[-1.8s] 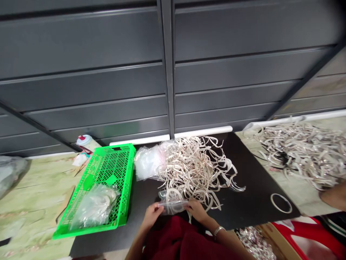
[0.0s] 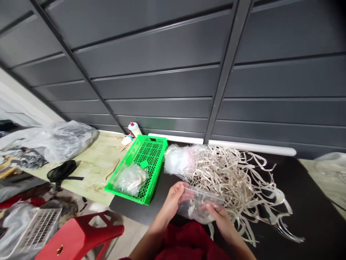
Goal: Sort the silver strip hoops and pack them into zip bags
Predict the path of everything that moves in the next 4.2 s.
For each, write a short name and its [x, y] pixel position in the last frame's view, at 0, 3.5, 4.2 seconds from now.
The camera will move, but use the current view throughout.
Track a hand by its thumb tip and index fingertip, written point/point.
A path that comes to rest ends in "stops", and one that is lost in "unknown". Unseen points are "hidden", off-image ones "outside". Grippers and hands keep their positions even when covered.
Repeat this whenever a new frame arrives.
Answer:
clear zip bag of silver hoops: [198, 204] [129, 172] [129, 172]
silver strip hoop bunch: hidden [215, 195] [209, 204]
left hand: [186, 187]/[189, 188] [177, 194]/[177, 186] [209, 193]/[206, 194]
right hand: [206, 204]/[201, 209] [218, 197]/[217, 192] [217, 213]/[212, 213]

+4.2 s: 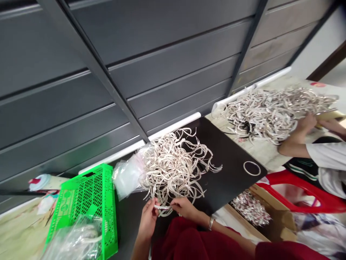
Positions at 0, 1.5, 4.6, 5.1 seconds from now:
silver strip hoop bunch: [163, 207] [147, 222] [159, 223] [160, 223]
left hand: [157, 199]/[157, 201] [140, 217]/[144, 216] [149, 220]/[152, 219] [150, 220]/[154, 222]
right hand: [173, 207]/[170, 211] [188, 197]/[183, 187] unknown

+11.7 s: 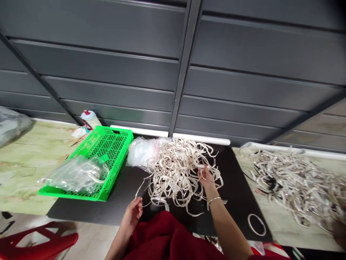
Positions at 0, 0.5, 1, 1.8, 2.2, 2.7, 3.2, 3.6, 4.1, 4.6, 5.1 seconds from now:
silver strip hoop bunch: [139, 189] [142, 186] [144, 186] [154, 184] [162, 182] [155, 181] [149, 175] [163, 203] [164, 186] [145, 184] [139, 187]
left hand: [142, 199]/[141, 200] [144, 197]/[143, 197] [147, 195]/[146, 196] [155, 193]/[155, 193] [162, 188]/[164, 191] [163, 192]/[162, 193] [151, 184]/[154, 187] [163, 193]/[165, 209] [158, 196]/[163, 205] [145, 188]/[147, 196] [139, 188]/[138, 193]
right hand: [205, 163]/[202, 165] [202, 174]/[200, 175] [197, 185]/[200, 185] [205, 175]/[203, 173] [167, 196]/[158, 198] [168, 198]/[166, 190] [176, 185]/[170, 185] [161, 201]/[162, 206] [172, 184]/[171, 189] [177, 175]/[175, 181] [169, 173]/[169, 175]

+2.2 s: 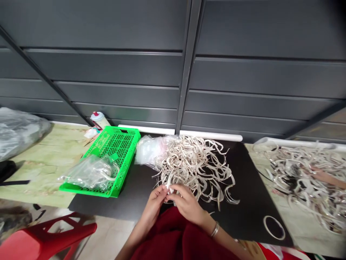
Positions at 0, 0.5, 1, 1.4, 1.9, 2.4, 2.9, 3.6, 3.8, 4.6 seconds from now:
silver strip hoop bunch: [169, 182] [162, 182] [155, 175] [170, 204] [170, 186] [152, 184] [147, 187] [158, 184] [161, 189] [153, 185]
silver strip hoop: hidden hidden hidden hidden hidden hidden [173, 177] [174, 189] [171, 193] [175, 180]
left hand: [169, 188]/[171, 191] [170, 193]/[169, 193] [158, 185]/[161, 187] [170, 194]/[172, 209] [165, 197]/[170, 205] [152, 188]/[154, 196] [147, 188]/[145, 193] [163, 191]/[165, 187] [167, 198]/[169, 196] [154, 187]/[163, 190]
right hand: [174, 196]/[165, 198] [175, 199]/[173, 191] [184, 186]/[177, 186] [169, 201]/[169, 207] [179, 184]/[178, 189] [184, 174]/[183, 180] [176, 172]/[177, 174] [182, 184]/[176, 183] [181, 185]/[176, 185] [177, 196]/[178, 203]

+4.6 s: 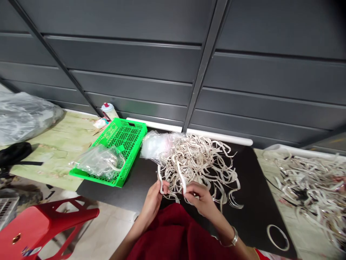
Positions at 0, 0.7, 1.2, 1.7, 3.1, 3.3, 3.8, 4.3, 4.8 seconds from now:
silver strip hoop bunch: [160, 179] [159, 184] [153, 178] [154, 178] [161, 180] [161, 181] [169, 178] stops
silver strip hoop: [182, 177] [172, 197] hidden hidden hidden hidden hidden hidden hidden
silver strip hoop: hidden hidden hidden hidden [203, 174] [204, 177] [197, 180] [181, 189] [176, 185]
left hand: [161, 181]/[169, 186] [158, 181]/[159, 191] [153, 183]/[152, 192] [154, 183]/[154, 192] [163, 184]/[163, 193] [163, 184]/[162, 193] [177, 185]/[176, 183] [177, 181]/[173, 189] [177, 184]/[173, 192]
right hand: [183, 193]/[184, 200] [176, 205]/[171, 206] [196, 182]/[193, 181] [202, 178]/[205, 182] [205, 171]/[204, 171] [208, 169]/[207, 172] [203, 167]/[201, 169] [189, 177]/[185, 176] [176, 197]/[174, 197]

